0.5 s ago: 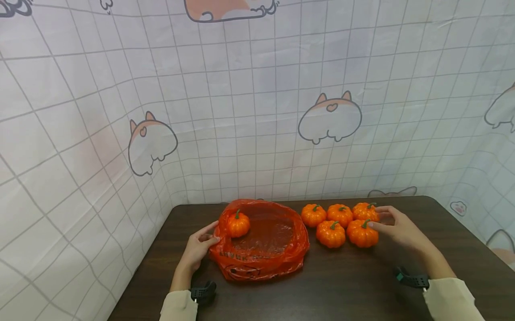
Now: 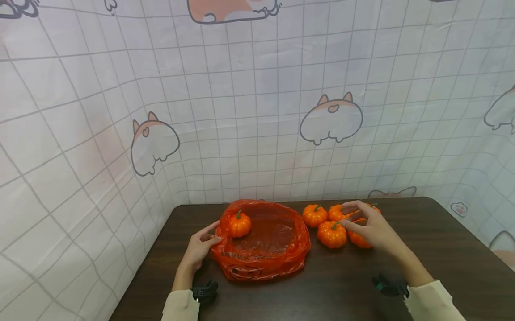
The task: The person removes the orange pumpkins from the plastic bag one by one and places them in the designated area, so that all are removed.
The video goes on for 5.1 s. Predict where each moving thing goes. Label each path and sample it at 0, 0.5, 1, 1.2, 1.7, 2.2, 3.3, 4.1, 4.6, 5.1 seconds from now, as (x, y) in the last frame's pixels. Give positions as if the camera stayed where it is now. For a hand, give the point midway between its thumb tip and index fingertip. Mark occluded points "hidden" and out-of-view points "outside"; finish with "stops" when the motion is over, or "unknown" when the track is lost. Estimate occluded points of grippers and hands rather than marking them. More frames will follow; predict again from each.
small orange pumpkin: (239, 226) (239, 226) (239, 226) (239, 226) (239, 226) (239, 225) (241, 228) (253, 225) (264, 231) (277, 232)
right hand: (336, 213) (291, 223) (268, 223) (260, 223) (247, 224) (242, 220) (243, 224) (255, 220) (265, 225) (279, 228)

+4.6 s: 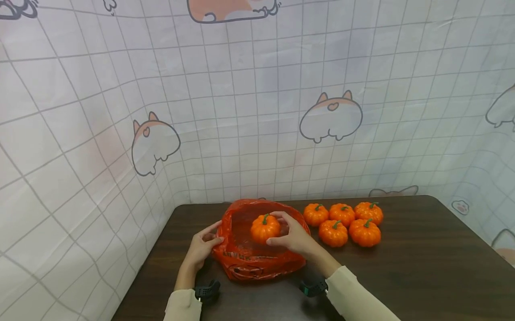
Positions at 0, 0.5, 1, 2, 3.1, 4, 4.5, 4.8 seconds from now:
small orange pumpkin: (266, 229) (279, 231) (294, 233) (321, 238) (341, 250) (356, 255) stops
right hand: (267, 224) (280, 226) (295, 227) (321, 232) (341, 243) (357, 250) stops

